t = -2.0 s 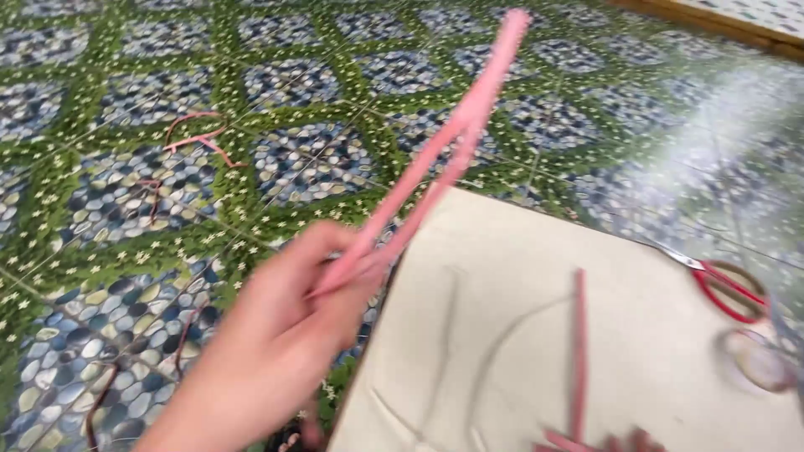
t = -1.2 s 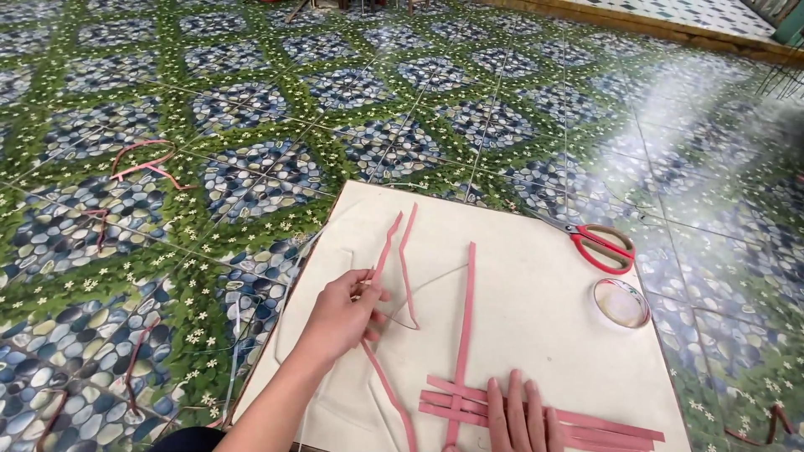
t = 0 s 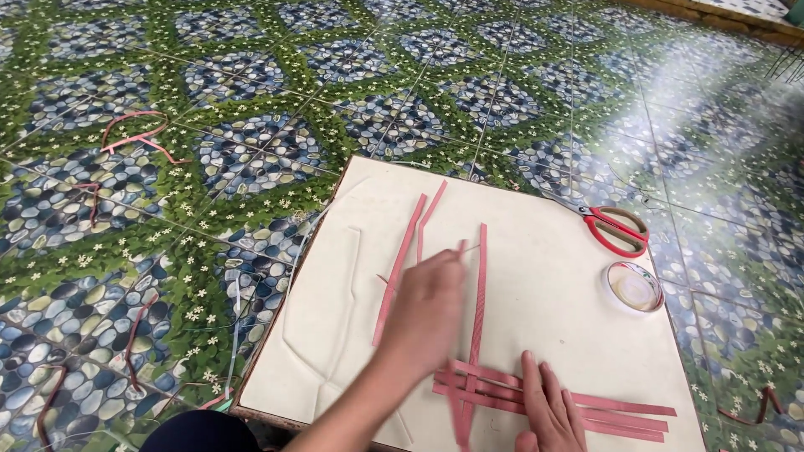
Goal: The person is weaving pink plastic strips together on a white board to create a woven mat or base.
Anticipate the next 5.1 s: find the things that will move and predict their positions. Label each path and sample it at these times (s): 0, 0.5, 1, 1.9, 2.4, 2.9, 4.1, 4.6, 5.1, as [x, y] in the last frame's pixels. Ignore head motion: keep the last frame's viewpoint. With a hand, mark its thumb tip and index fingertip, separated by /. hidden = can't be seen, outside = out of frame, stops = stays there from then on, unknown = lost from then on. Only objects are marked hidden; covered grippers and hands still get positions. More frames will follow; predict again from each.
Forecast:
pink plastic strip with curved tip: [457, 345] [539, 330] [515, 339] [497, 321] [492, 324] [490, 319] [507, 336] [489, 320] [620, 305]
left hand: [452, 269]/[444, 293] [554, 270]/[537, 289] [526, 304]/[520, 302] [515, 272]/[500, 275] [507, 269]/[497, 271] [505, 240]/[492, 248] [474, 401]/[482, 365] [474, 395]/[467, 381] [480, 387]/[463, 382]
right hand: [512, 436]/[524, 359] [513, 414]/[497, 372] [511, 414]/[501, 367] [499, 412]/[505, 365] [486, 422]/[498, 366] [480, 421]/[501, 363] [486, 405]/[505, 364] [489, 400]/[503, 351] [551, 333]/[557, 334]

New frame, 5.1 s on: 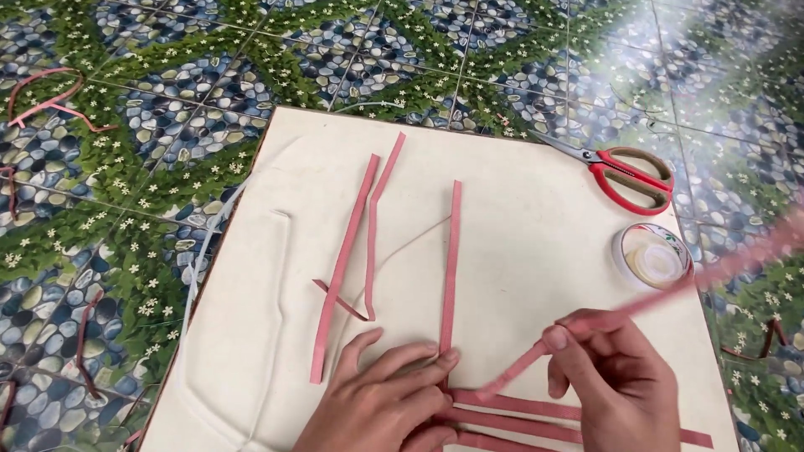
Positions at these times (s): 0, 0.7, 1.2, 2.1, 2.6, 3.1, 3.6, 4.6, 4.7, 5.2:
pink plastic strip with curved tip: [647, 301] [649, 348] [555, 300] [495, 327] [478, 336] [466, 335] [470, 335] [464, 342] stops
left hand: [453, 426]/[430, 417] [457, 410]/[423, 414] [456, 416]/[425, 418] [460, 430]/[432, 419] outside/[456, 371] outside/[452, 360] outside/[462, 370] outside/[465, 389] outside/[459, 393] outside/[447, 406]
right hand: [547, 340]/[557, 341] [572, 364]/[568, 371] [546, 344]/[531, 326] [469, 396]/[508, 321] outside/[474, 341] outside/[461, 339] outside/[462, 337] [499, 403]/[483, 403] [497, 403]/[485, 405] [499, 405]/[494, 411]

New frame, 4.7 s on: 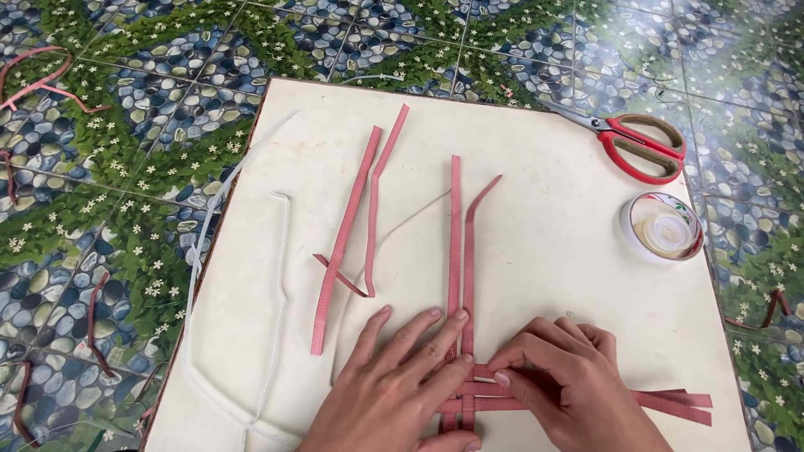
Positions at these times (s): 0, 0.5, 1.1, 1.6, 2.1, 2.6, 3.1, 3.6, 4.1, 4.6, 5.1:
left hand: [480, 435]/[464, 363] [474, 440]/[453, 375] [440, 440]/[461, 338] [419, 416]/[433, 378] [419, 409]/[451, 383] [440, 437]/[457, 353] [457, 430]/[451, 348] [459, 437]/[448, 311] [434, 384]/[434, 371] [433, 384]/[432, 371] [420, 382]/[425, 370]
right hand: [502, 373]/[490, 375] [504, 375]/[499, 380] [491, 381]/[504, 378] [486, 382]/[506, 377] [484, 384]/[497, 371] [484, 385]/[468, 361] [464, 422]/[458, 367] [460, 422]/[453, 347] [468, 419]/[456, 344] [470, 421]/[451, 351] [471, 423]/[451, 350]

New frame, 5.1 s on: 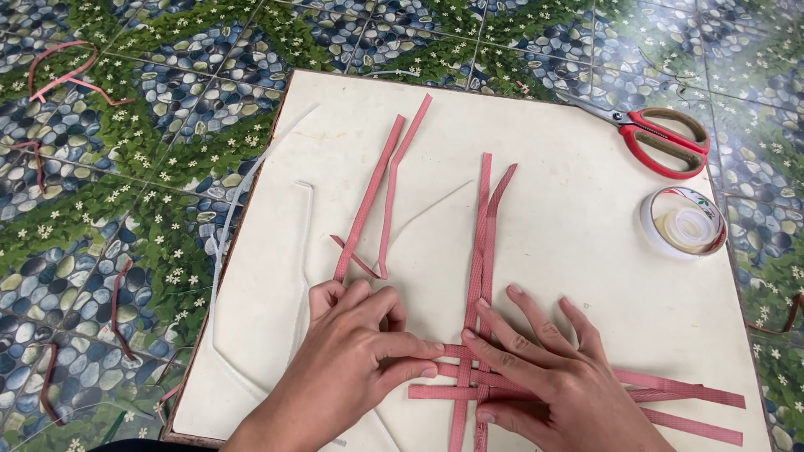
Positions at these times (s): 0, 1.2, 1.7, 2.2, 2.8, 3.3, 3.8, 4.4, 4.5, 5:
left hand: [436, 367]/[441, 357] [440, 393]/[438, 392] [446, 389]/[437, 393] [457, 422]/[438, 353] [432, 398]/[424, 384] [432, 404]/[425, 380] [432, 403]/[437, 354] [433, 405]/[420, 386] [433, 404]/[418, 390] [463, 423]/[463, 342]

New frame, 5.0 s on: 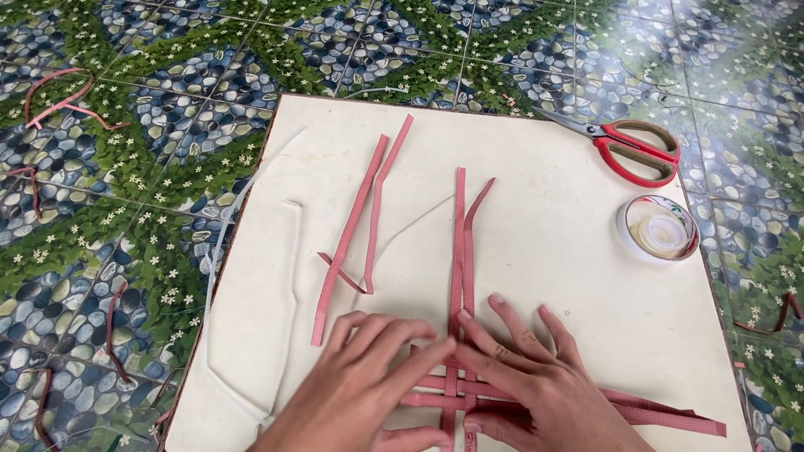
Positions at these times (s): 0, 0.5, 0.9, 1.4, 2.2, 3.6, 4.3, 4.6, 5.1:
long straight pink plastic strip: [345, 239] [345, 239] [345, 239] [340, 235] [581, 340] [515, 233] [608, 213] [634, 216] [645, 211]
left hand: [447, 432]/[444, 352] [457, 436]/[448, 350] [437, 381]/[447, 337] [349, 292]/[329, 274] [461, 430]/[459, 441] [488, 413]/[463, 345] [492, 406]/[463, 342] [486, 406]/[465, 341] [472, 398]/[464, 339]
right hand: [467, 422]/[457, 336] [465, 421]/[473, 309] [463, 420]/[481, 300] [550, 360]/[536, 298] [503, 426]/[497, 424] [502, 320]/[498, 306] [544, 312]/[552, 306] [529, 311]/[541, 307] [528, 308]/[540, 302]

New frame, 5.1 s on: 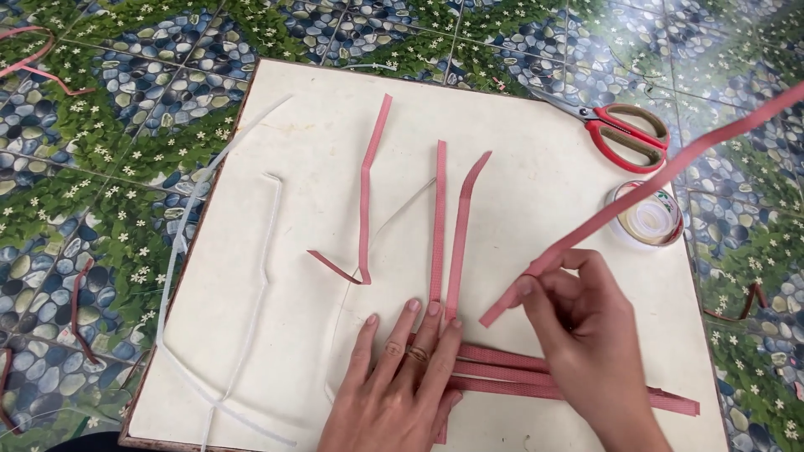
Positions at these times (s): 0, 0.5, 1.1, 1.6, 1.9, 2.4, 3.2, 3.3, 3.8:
long straight pink plastic strip: [643, 192] [589, 199] [544, 211] [502, 243] [542, 231] [591, 252] [494, 280] [483, 283] [466, 298]
left hand: [461, 380]/[455, 320] [468, 384]/[453, 323] [460, 386]/[457, 322] [458, 387]/[457, 323] [461, 388]/[460, 324] [462, 386]/[457, 321] [464, 385]/[458, 321] [464, 384]/[458, 321] [438, 389]/[450, 324]
right hand: [521, 290]/[534, 283] [511, 311]/[519, 304] [508, 300]/[512, 296] [499, 314]/[493, 290] [494, 330]/[506, 328] [528, 345]/[534, 347] [480, 323]/[501, 340] [479, 322]/[494, 313] [461, 414]/[460, 300]

